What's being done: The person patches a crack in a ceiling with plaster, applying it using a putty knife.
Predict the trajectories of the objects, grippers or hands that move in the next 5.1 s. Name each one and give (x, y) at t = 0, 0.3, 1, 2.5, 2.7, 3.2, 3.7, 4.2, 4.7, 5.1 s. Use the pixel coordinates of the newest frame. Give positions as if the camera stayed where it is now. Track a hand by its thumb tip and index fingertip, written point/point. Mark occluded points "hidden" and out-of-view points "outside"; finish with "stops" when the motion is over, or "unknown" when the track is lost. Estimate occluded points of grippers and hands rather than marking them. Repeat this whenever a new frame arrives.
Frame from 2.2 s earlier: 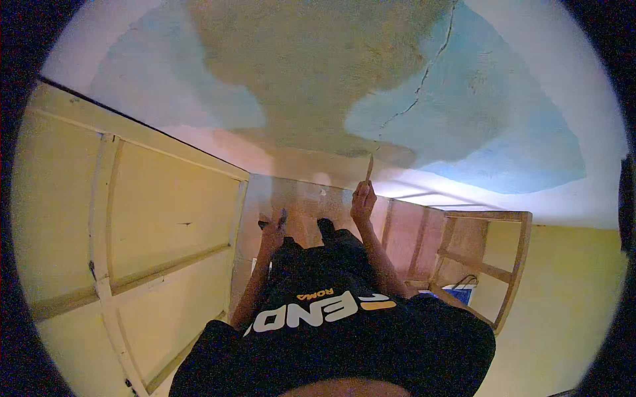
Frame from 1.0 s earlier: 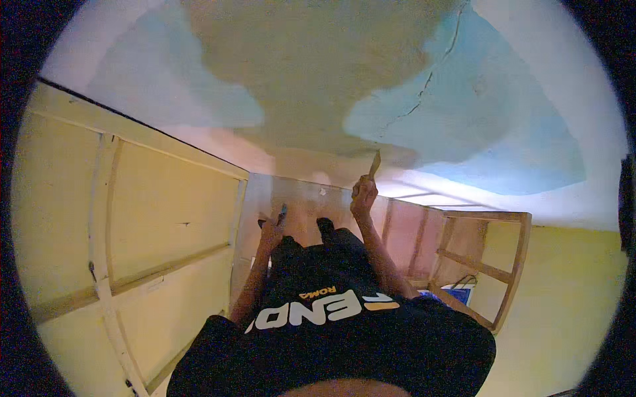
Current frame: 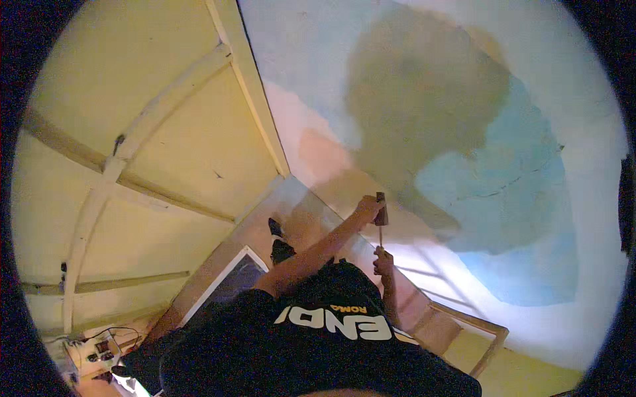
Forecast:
small knife with yellow handle: (381, 242) (372, 233) (381, 218) (347, 174) (351, 175) (350, 176) (352, 179) (346, 176) (346, 172) (343, 170)
dark sandpaper sheet: (382, 208) (311, 155) (324, 139) (324, 184) (325, 182) (322, 184) (323, 190) (319, 186) stops
left hand: (374, 207)/(372, 210) (325, 154)/(329, 159) (332, 145)/(335, 149) (322, 182)/(325, 187) (321, 180)/(326, 184) (321, 183)/(325, 187) (319, 187)/(324, 189) stops
right hand: (375, 244)/(371, 251) (375, 241)/(372, 248) (383, 227)/(378, 230) (346, 181)/(343, 185) (349, 182)/(346, 186) (348, 186)/(351, 189) (350, 185)/(348, 190) (343, 183)/(343, 187) (344, 178)/(342, 185) (342, 175)/(340, 182)

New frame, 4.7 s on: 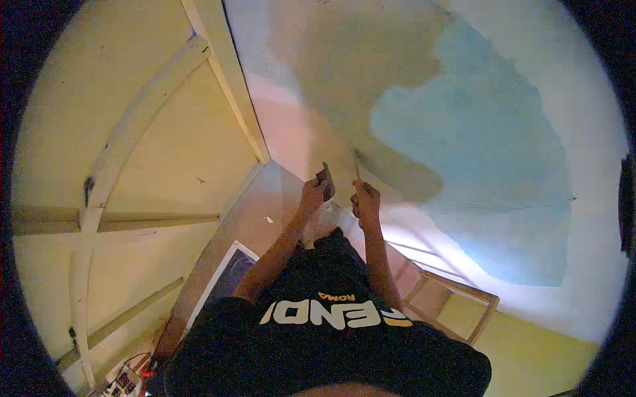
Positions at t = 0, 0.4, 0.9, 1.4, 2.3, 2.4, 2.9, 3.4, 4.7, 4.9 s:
small knife with yellow handle: (358, 174) (353, 170) (349, 165) (353, 166) (347, 161) (346, 164) (341, 162) (344, 161) stops
left hand: (325, 181)/(328, 183) (323, 182)/(324, 187) (321, 178)/(324, 181) (317, 178)/(318, 180) (322, 180)/(324, 182) (320, 180)/(323, 182) (319, 181)/(322, 184) (322, 181)/(323, 180) (310, 177)/(311, 175) (316, 179)/(318, 180)
right hand: (357, 181)/(353, 185) (353, 176)/(349, 181) (350, 175)/(347, 178) (355, 176)/(351, 181) (349, 175)/(347, 176) (348, 175)/(346, 177) (345, 170)/(341, 177) (347, 169)/(341, 176) (340, 169)/(339, 171) (342, 173)/(341, 172)

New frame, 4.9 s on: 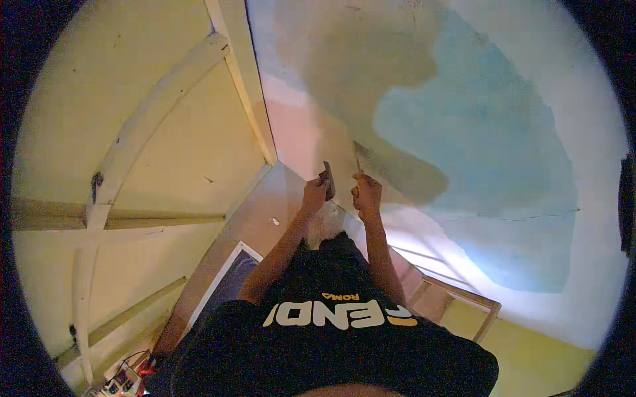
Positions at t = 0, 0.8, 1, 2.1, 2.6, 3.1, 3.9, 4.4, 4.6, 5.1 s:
small knife with yellow handle: (359, 166) (360, 160) (357, 165) (360, 227) (371, 241) (376, 242) (368, 232) (353, 223) (358, 219) (359, 215)
dark sandpaper sheet: (328, 181) (330, 179) (324, 185) (370, 150) (363, 136) (350, 118) (332, 34) (368, 19) (378, 42) (422, 119)
left hand: (327, 183)/(329, 184) (328, 180)/(330, 183) (323, 183)/(327, 187) (370, 170)/(372, 158) (365, 160)/(362, 137) (359, 144)/(349, 121) (342, 65)/(336, 31) (364, 59)/(373, 26) (385, 77)/(388, 44) (404, 138)/(430, 122)
right hand: (355, 178)/(353, 177) (351, 177)/(357, 173) (351, 178)/(350, 177) (356, 236)/(359, 232) (369, 248)/(365, 251) (376, 249)/(372, 253) (366, 241)/(364, 240) (353, 231)/(351, 233) (359, 225)/(355, 227) (360, 222)/(357, 226)

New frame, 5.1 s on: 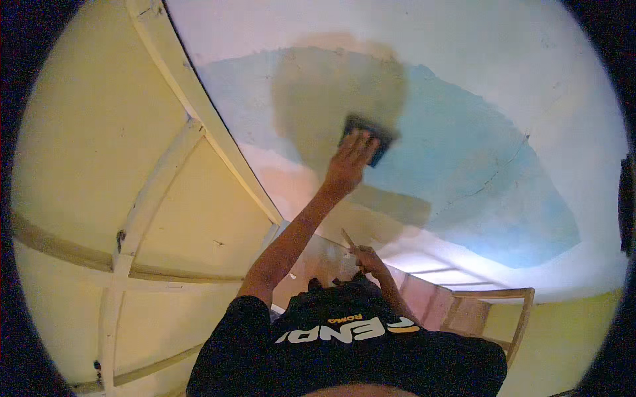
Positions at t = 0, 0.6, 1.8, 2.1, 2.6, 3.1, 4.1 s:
small knife with yellow handle: (352, 245) (356, 211) (347, 208) (344, 207) stops
dark sandpaper sheet: (366, 139) (305, 221) (309, 229) (309, 229) (300, 233) (299, 233) (295, 233)
left hand: (358, 162)/(371, 139) (308, 225)/(308, 231) (308, 234)/(310, 235) (309, 233)/(311, 235) (303, 235)/(306, 235) (300, 235)/(301, 238) (296, 234)/(299, 236)
right hand: (353, 250)/(354, 255) (354, 223)/(356, 207) (345, 218)/(349, 210) (342, 214)/(346, 208) stops

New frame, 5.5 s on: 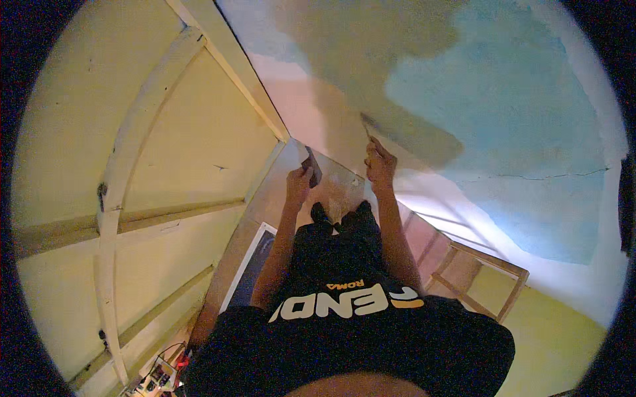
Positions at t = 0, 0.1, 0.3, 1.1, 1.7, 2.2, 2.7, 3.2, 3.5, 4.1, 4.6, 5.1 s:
small knife with yellow handle: (368, 134) (367, 135) (364, 133) (368, 134) (365, 127) (358, 130) (366, 129) (374, 128) (355, 124) (381, 133) stops
dark sandpaper sheet: (312, 168) (314, 166) (313, 165) (315, 164) (317, 162) (311, 162) (316, 161) (319, 161) (310, 162) (317, 163) (340, 139) (333, 145)
left hand: (310, 169)/(311, 176) (311, 168)/(313, 175) (312, 165)/(315, 169) (313, 165)/(315, 171) (312, 165)/(316, 168) (312, 162)/(314, 166) (311, 164)/(316, 167) (311, 162)/(316, 167) (309, 162)/(313, 167) (318, 159)/(321, 166) (342, 136)/(343, 141) (336, 143)/(338, 149)
right hand: (369, 148)/(372, 141) (367, 147)/(370, 141) (365, 146)/(368, 139) (365, 144)/(369, 139) (361, 143)/(364, 134) (362, 140)/(362, 134) (361, 142)/(365, 133) (364, 142)/(367, 133) (357, 135)/(359, 129) (383, 147)/(385, 141) stops

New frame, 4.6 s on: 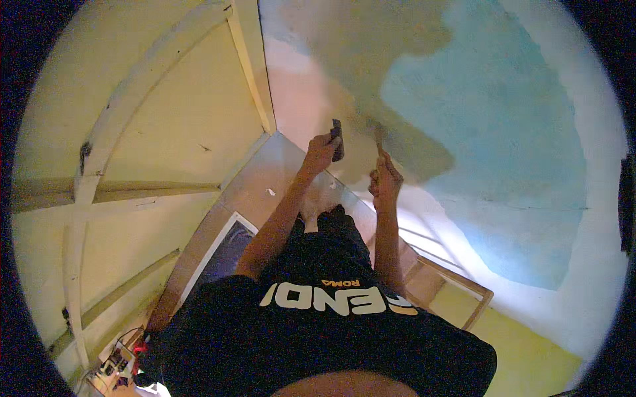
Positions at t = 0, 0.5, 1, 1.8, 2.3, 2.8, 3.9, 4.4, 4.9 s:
small knife with yellow handle: (380, 146) (383, 146) (389, 149) (370, 134) (397, 187) (406, 194) (379, 153) (375, 153) (376, 159)
dark sandpaper sheet: (337, 141) (328, 146) (336, 150) (332, 130) (370, 120) (352, 97) (335, 164) (332, 161) (332, 158)
left hand: (340, 139)/(339, 144) (332, 145)/(333, 151) (336, 149)/(334, 154) (337, 140)/(334, 145) (379, 152)/(377, 128) (366, 120)/(359, 111) (332, 163)/(333, 170) (330, 159)/(332, 165) (332, 156)/(336, 162)
right hand: (382, 157)/(383, 151) (384, 158)/(384, 152) (384, 158)/(386, 153) (373, 150)/(373, 145) (401, 198)/(389, 198) (396, 205)/(396, 206) (376, 164)/(372, 163) (369, 164)/(372, 151) (375, 164)/(369, 164)

